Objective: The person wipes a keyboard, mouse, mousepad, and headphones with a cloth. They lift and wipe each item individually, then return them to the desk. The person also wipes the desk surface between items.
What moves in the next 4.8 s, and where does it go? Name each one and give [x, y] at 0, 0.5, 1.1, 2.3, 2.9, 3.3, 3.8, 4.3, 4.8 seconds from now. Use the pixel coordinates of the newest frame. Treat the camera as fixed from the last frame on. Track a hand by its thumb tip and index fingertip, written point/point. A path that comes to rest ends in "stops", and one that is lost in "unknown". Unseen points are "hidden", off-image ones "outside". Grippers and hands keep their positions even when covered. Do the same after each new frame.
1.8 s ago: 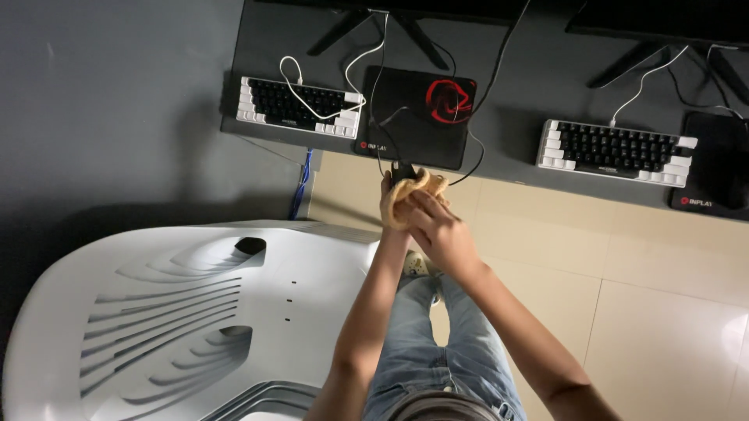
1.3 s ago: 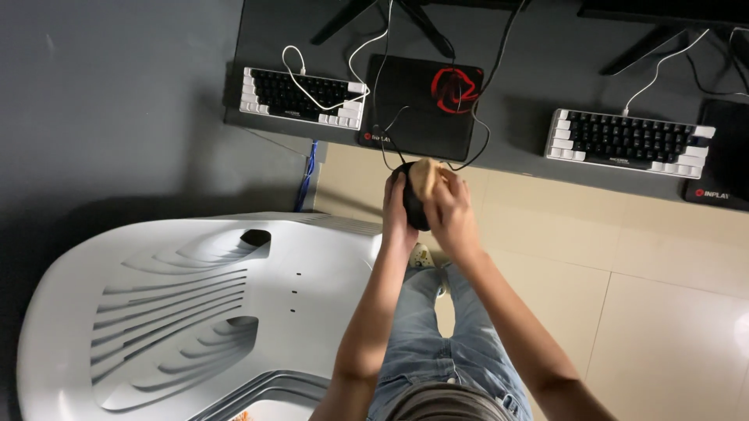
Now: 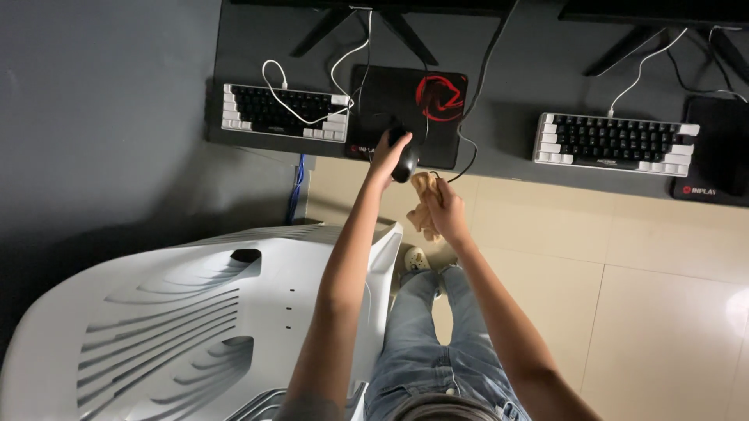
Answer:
tan cloth: [424, 205] [420, 156] [430, 119] [521, 241] [697, 317] [706, 263] [720, 167] [669, 138] [700, 75]
black wired mouse: [403, 157] [403, 123] [399, 115] [394, 119] stops
left hand: [409, 134]/[401, 128] [416, 117]/[402, 103] [407, 113]/[400, 97] [505, 236]/[501, 225] [690, 266]/[699, 253] [678, 202]/[689, 195] [661, 105]/[659, 94] [690, 61]/[678, 50] [692, 94]/[690, 92]
right hand: [428, 191]/[430, 183] [431, 130]/[437, 119] [443, 89]/[442, 79] [551, 228]/[525, 217] [741, 305]/[699, 288] outside/[721, 249] outside/[724, 144] [697, 135]/[677, 118] [728, 64]/[701, 60]

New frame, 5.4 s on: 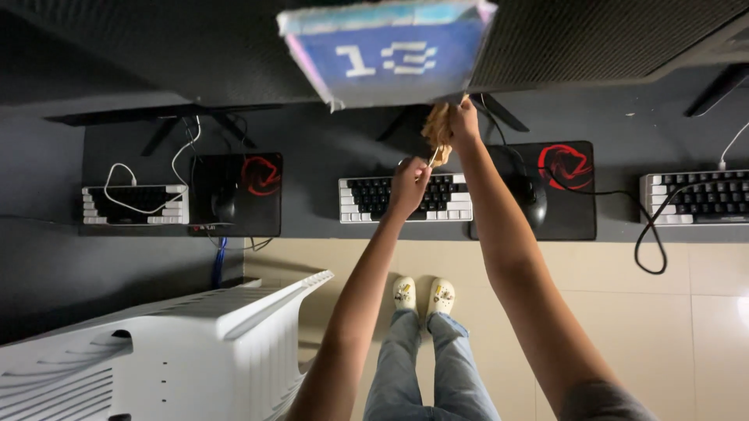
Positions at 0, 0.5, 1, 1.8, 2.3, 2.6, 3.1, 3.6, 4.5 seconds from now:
tan cloth: [439, 131] [427, 171] [413, 197] [418, 181] [409, 184] [402, 181] [413, 171] [418, 180] [403, 193]
left hand: [430, 166]/[423, 168] [397, 184]/[399, 171] [421, 160]/[421, 149] [420, 126]/[422, 122] [399, 129]/[400, 122] [393, 129]/[393, 122] [356, 194]/[350, 196] [346, 188]/[350, 187] [343, 199]/[344, 189]
right hand: [446, 96]/[442, 93] [437, 157]/[427, 154] [415, 178]/[413, 172] [410, 155]/[415, 145] [395, 162]/[397, 146] [398, 183]/[398, 154] [416, 190]/[421, 170] [415, 197]/[417, 180] [383, 191]/[400, 161]

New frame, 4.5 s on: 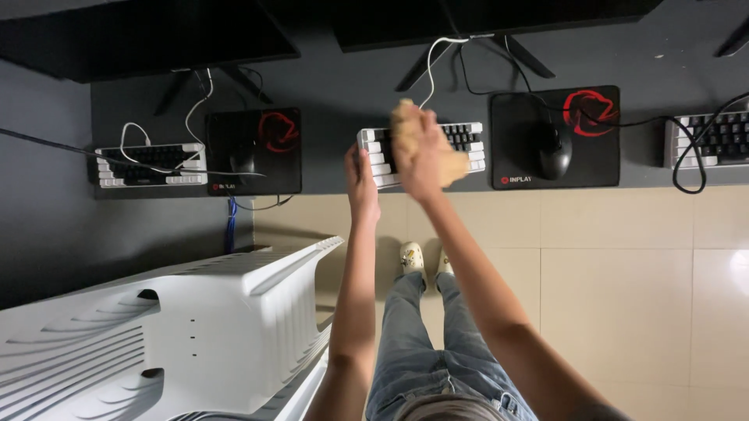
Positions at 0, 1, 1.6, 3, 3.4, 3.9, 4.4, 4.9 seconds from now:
tan cloth: [424, 143] [483, 170] [479, 172] [412, 140] [394, 148] [399, 146] [420, 141] [422, 144]
left hand: [362, 152]/[361, 142] [362, 154]/[364, 151] [369, 145]/[364, 140] [347, 154]/[362, 143] [347, 155]/[363, 144] [354, 157]/[356, 144] [396, 151]/[371, 130] [402, 154]/[372, 128]
right hand: [403, 142]/[420, 110] [514, 159]/[502, 156] [508, 158]/[496, 157] [375, 159]/[355, 142] [366, 174]/[360, 151] [351, 150]/[358, 117] [418, 169]/[410, 146] [410, 136]/[412, 107]

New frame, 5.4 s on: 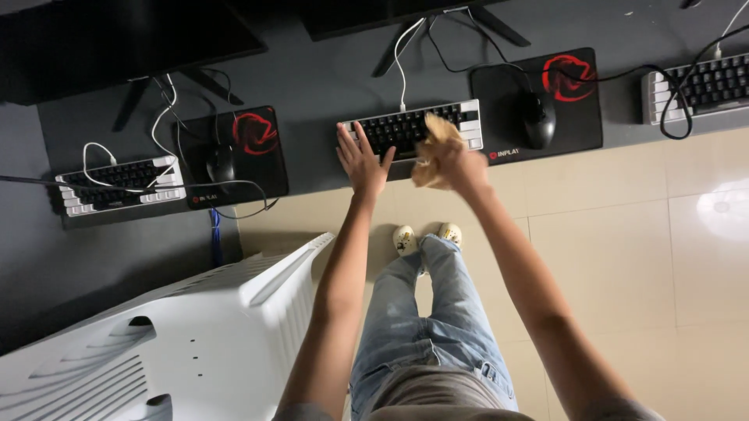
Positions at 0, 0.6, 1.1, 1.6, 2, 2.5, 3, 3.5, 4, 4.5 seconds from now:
tan cloth: [435, 152] [458, 127] [453, 128] [420, 130] [400, 134] [467, 135] [520, 143] [527, 75] [444, 69] [457, 77]
left hand: [394, 147]/[354, 122] [394, 148]/[353, 124] [392, 149]/[353, 124] [383, 146]/[354, 126] [377, 145]/[350, 126] [385, 146]/[356, 124] [431, 60]/[434, 59] [466, 102]/[464, 87] [478, 101]/[476, 93] [452, 103]/[453, 99]
right hand: [444, 154]/[439, 146] [441, 143]/[450, 117] [454, 101]/[466, 77] [389, 138]/[393, 114] [376, 163]/[360, 134] [459, 149]/[464, 126] [571, 130]/[538, 120] [555, 59]/[529, 52] [450, 34]/[441, 43] [466, 44]/[451, 51]

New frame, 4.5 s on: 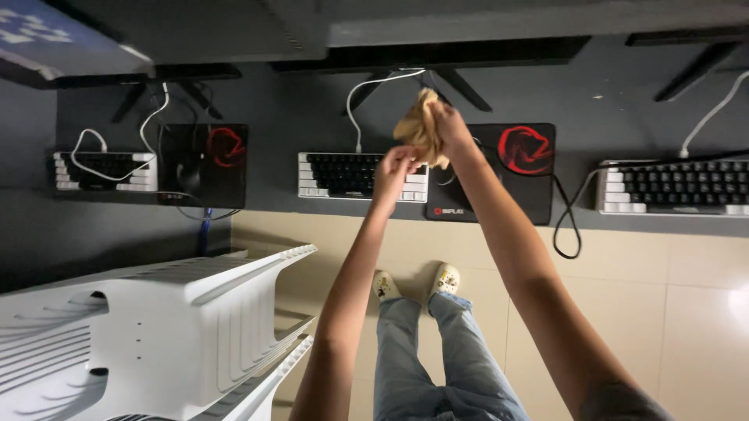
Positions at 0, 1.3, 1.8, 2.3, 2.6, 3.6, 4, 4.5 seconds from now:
tan cloth: [423, 129] [480, 203] [491, 194] [540, 159] [525, 162] [470, 216] [465, 230] [491, 179]
black wired mouse: [445, 173] [445, 173] [445, 173] [445, 173] [454, 188] [487, 240] [493, 264] [459, 228]
left hand: [409, 154]/[413, 149] [451, 136]/[472, 137] [452, 110]/[468, 116] [490, 189]/[492, 182] [479, 151]/[486, 141] [465, 140]/[478, 158] [435, 138]/[449, 150] [463, 220]/[462, 204]
right hand: [434, 98]/[420, 102] [499, 176]/[482, 165] [497, 182]/[486, 178] [576, 144]/[567, 126] [564, 135]/[548, 119] [478, 194]/[461, 193] [466, 228]/[454, 208] [509, 182]/[503, 164]

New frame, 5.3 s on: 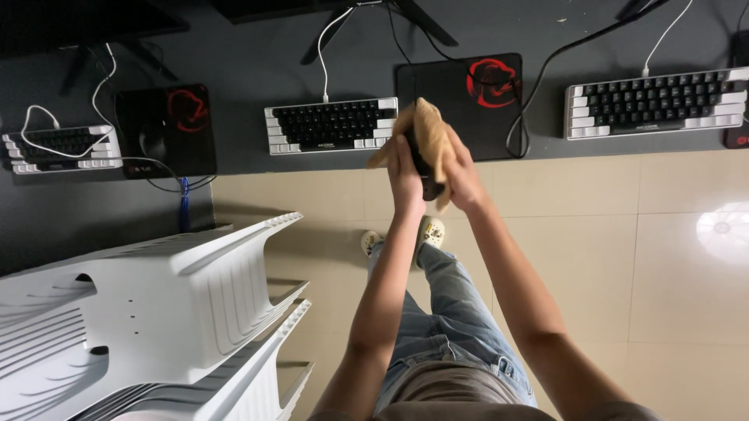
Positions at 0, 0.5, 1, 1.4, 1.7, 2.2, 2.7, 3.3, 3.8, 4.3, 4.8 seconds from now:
tan cloth: [426, 140] [430, 137] [445, 146] [456, 187] [467, 186] [476, 186] [526, 116] [456, 69] [391, 59] [382, 38] [412, 97]
black wired mouse: [427, 173] [429, 185] [426, 129] [429, 131] [431, 130] [432, 126] [432, 126] [432, 126] [432, 126] [432, 126] hidden
black headphone cable: [521, 111] [521, 111] [521, 111] [521, 111] [521, 111] [521, 111] [513, 96] [457, 179] [455, 145] [446, 150] [534, 149]
left hand: [398, 138]/[412, 132] [412, 149]/[428, 139] [422, 112]/[446, 125] [429, 104]/[421, 105] [431, 107]/[423, 96] [434, 88]/[430, 79] [444, 46]/[445, 60] [424, 73]/[436, 69] [410, 106]/[409, 106] [398, 118]/[403, 118] [395, 122]/[401, 121]
right hand: [441, 153]/[435, 127] [433, 149]/[433, 125] [441, 173]/[451, 143] [465, 181]/[460, 170] [476, 178]/[467, 171] [496, 177]/[482, 172] [553, 107]/[526, 90] [480, 47]/[451, 44] [398, 30]/[391, 33] [386, 6]/[379, 10] [423, 70]/[411, 75]

